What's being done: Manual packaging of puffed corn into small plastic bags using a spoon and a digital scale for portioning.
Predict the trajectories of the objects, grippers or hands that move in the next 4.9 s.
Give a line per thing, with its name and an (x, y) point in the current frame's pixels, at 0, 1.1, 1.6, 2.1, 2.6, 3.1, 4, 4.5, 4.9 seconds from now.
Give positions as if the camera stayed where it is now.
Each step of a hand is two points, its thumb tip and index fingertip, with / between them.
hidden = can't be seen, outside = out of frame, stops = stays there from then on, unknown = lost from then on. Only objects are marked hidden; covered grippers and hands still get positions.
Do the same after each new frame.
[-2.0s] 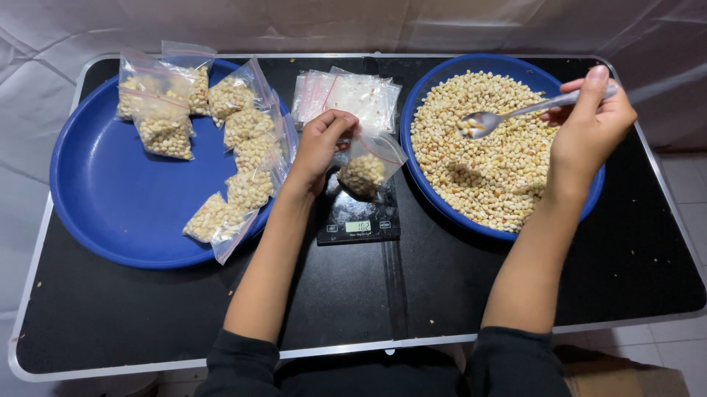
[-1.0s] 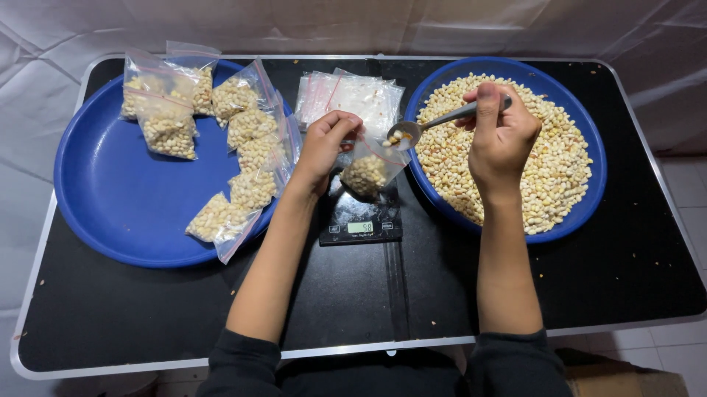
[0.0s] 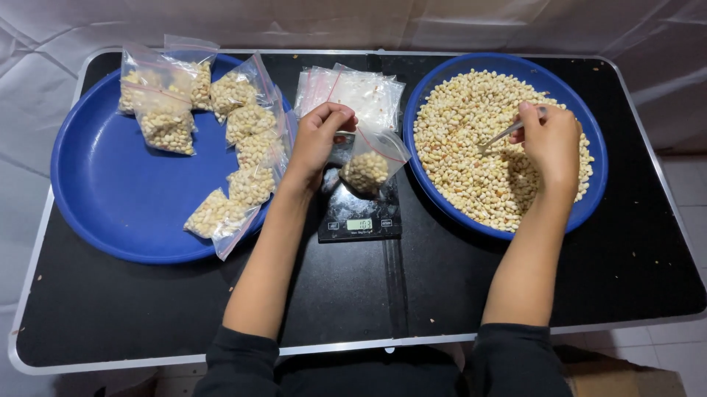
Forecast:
metal spoon: (506, 132) (523, 129) stops
small clear zip bag: (370, 163) (368, 165) (367, 160) (377, 176) (382, 170) (379, 166) (394, 155) (395, 155) (371, 137)
left hand: (348, 114)/(351, 119) (361, 142)/(361, 133) (341, 142)/(339, 141) (372, 161)/(372, 142) (384, 154)/(381, 149) (389, 150)/(378, 148) (364, 143)/(358, 142) (357, 140)/(353, 141) (343, 110)/(344, 112)
right hand: (525, 104)/(513, 123) (398, 164)/(398, 161) (398, 157)/(404, 157) (383, 159)/(391, 155) (388, 152)/(395, 151) (386, 148)/(392, 148) (425, 131)/(422, 133) (432, 132)/(431, 135) (420, 129)/(418, 125)

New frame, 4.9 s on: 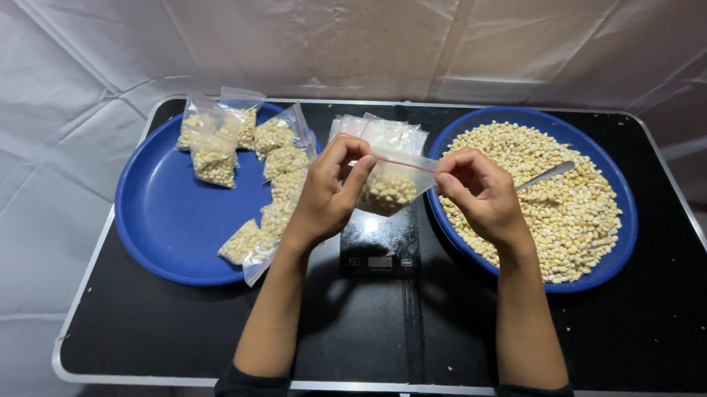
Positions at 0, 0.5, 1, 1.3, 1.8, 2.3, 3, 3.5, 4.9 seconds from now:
small clear zip bag: (393, 182) (431, 178) (359, 152) (201, 147) (200, 167) (201, 176) stops
small clear zip bag: hidden hidden hidden hidden hidden hidden (373, 139) (391, 133) (409, 144)
left hand: (369, 158)/(370, 159) (431, 190)/(389, 160) (387, 177)/(337, 128) (231, 169)/(181, 137) (232, 184)/(165, 159) (289, 136)/(303, 131) (358, 140)/(353, 139) (378, 128)/(384, 129) (429, 181)/(417, 178)
right hand: (439, 177)/(438, 173) (448, 161)/(447, 169) (470, 161)/(463, 156) (580, 140)/(569, 144) (627, 152)/(603, 153) (598, 145)/(596, 149) (505, 155)/(506, 161) (474, 156)/(473, 159) (425, 160)/(421, 157)

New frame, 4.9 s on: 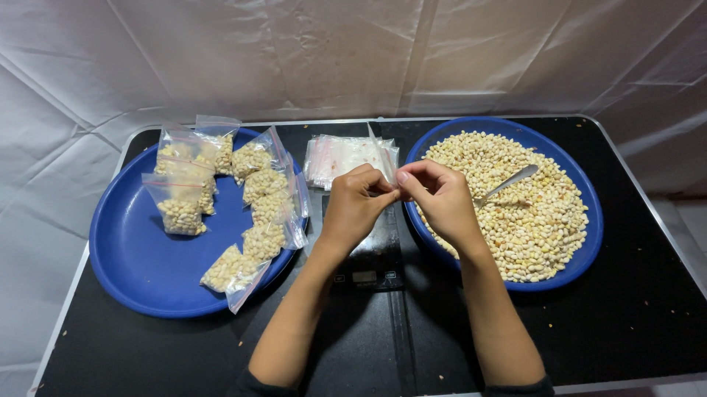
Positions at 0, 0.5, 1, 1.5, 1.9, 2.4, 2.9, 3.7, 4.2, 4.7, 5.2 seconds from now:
small clear zip bag: (381, 160) (375, 157) (405, 170) (414, 186) (409, 180) (396, 168) (404, 165) (392, 172) (400, 170) (413, 155) (390, 172)
left hand: (404, 194)/(392, 192) (403, 197)/(388, 199) (400, 183)/(383, 194) (381, 167)/(375, 149) (382, 164)/(376, 173) (363, 152)/(360, 152) (372, 153)/(368, 153) (362, 155)/(359, 156) (359, 157)/(359, 155) (369, 166)/(367, 172) (352, 147)/(353, 153)
right hand: (398, 175)/(394, 172) (397, 186)/(395, 181) (416, 179)/(424, 175) (443, 193)/(435, 184) (444, 175)/(446, 155) (443, 169)/(463, 151) (428, 173)/(430, 170) (432, 183)/(436, 186) (445, 169)/(444, 169) (454, 159)/(452, 160) (433, 171)/(433, 169)

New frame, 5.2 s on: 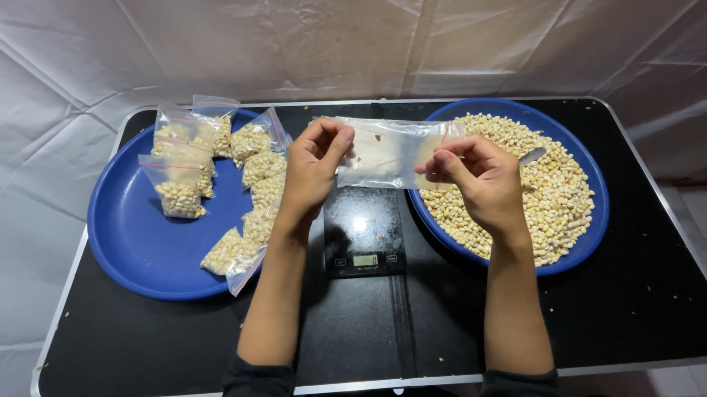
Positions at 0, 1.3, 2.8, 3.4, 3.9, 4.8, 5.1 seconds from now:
metal spoon: (528, 158) (528, 158) (548, 161) (585, 221) (563, 212) (564, 173) (522, 155)
small clear zip bag: (392, 153) (399, 176) (350, 192) (346, 197) (357, 194) (369, 198) (372, 200)
left hand: (352, 127)/(354, 133) (422, 202)/(402, 136) (371, 199)/(352, 167) (368, 201)/(347, 169) (379, 206)/(357, 168) (390, 212)/(370, 171) (393, 214)/(372, 173)
right hand: (437, 153)/(436, 151) (424, 177)/(450, 133) (585, 137)/(575, 147) (619, 219)/(602, 215) (585, 209)/(572, 207) (609, 170)/(598, 169) (560, 141)/(548, 143)

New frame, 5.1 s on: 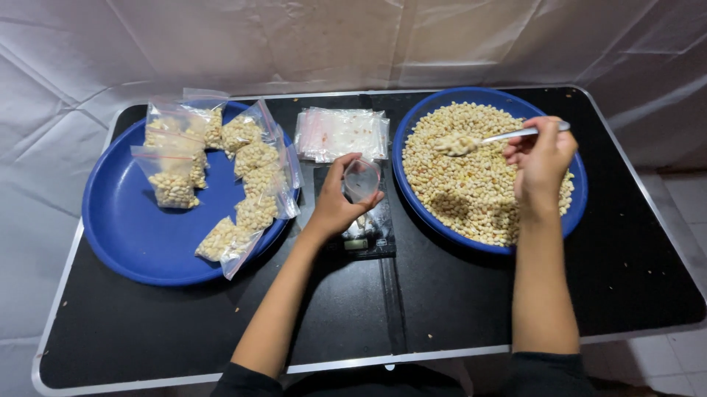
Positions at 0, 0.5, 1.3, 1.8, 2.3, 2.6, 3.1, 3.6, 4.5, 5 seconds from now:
metal spoon: (503, 137) (412, 141) (402, 157) (516, 179) (510, 198) (510, 198) (510, 198) (510, 198) (500, 198) (527, 170)
left hand: (381, 197)/(361, 158) (382, 197)/(357, 155) (379, 200)/(353, 157) (377, 204)/(351, 157) stops
right hand: (538, 122)/(527, 125) (442, 118)/(432, 126) (425, 150)/(420, 149) (563, 164)/(550, 164) (516, 198)/(548, 189) (389, 284)/(389, 277) (384, 254)/(379, 245) (376, 167)/(369, 159) (520, 169)/(499, 186) (548, 158)/(530, 168)

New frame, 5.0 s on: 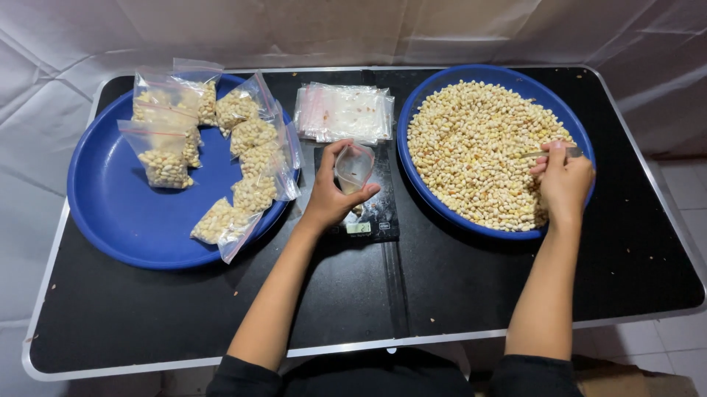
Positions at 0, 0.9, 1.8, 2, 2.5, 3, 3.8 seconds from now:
metal spoon: (538, 154) (527, 150) (512, 146) (505, 140) (432, 130) (372, 175) (551, 136)
right hand: (560, 142)/(540, 152) (576, 140)/(544, 148) (563, 129)/(531, 141) (555, 121)/(523, 130) (476, 96)/(442, 116) (372, 181)/(367, 172) (577, 134)/(565, 131)

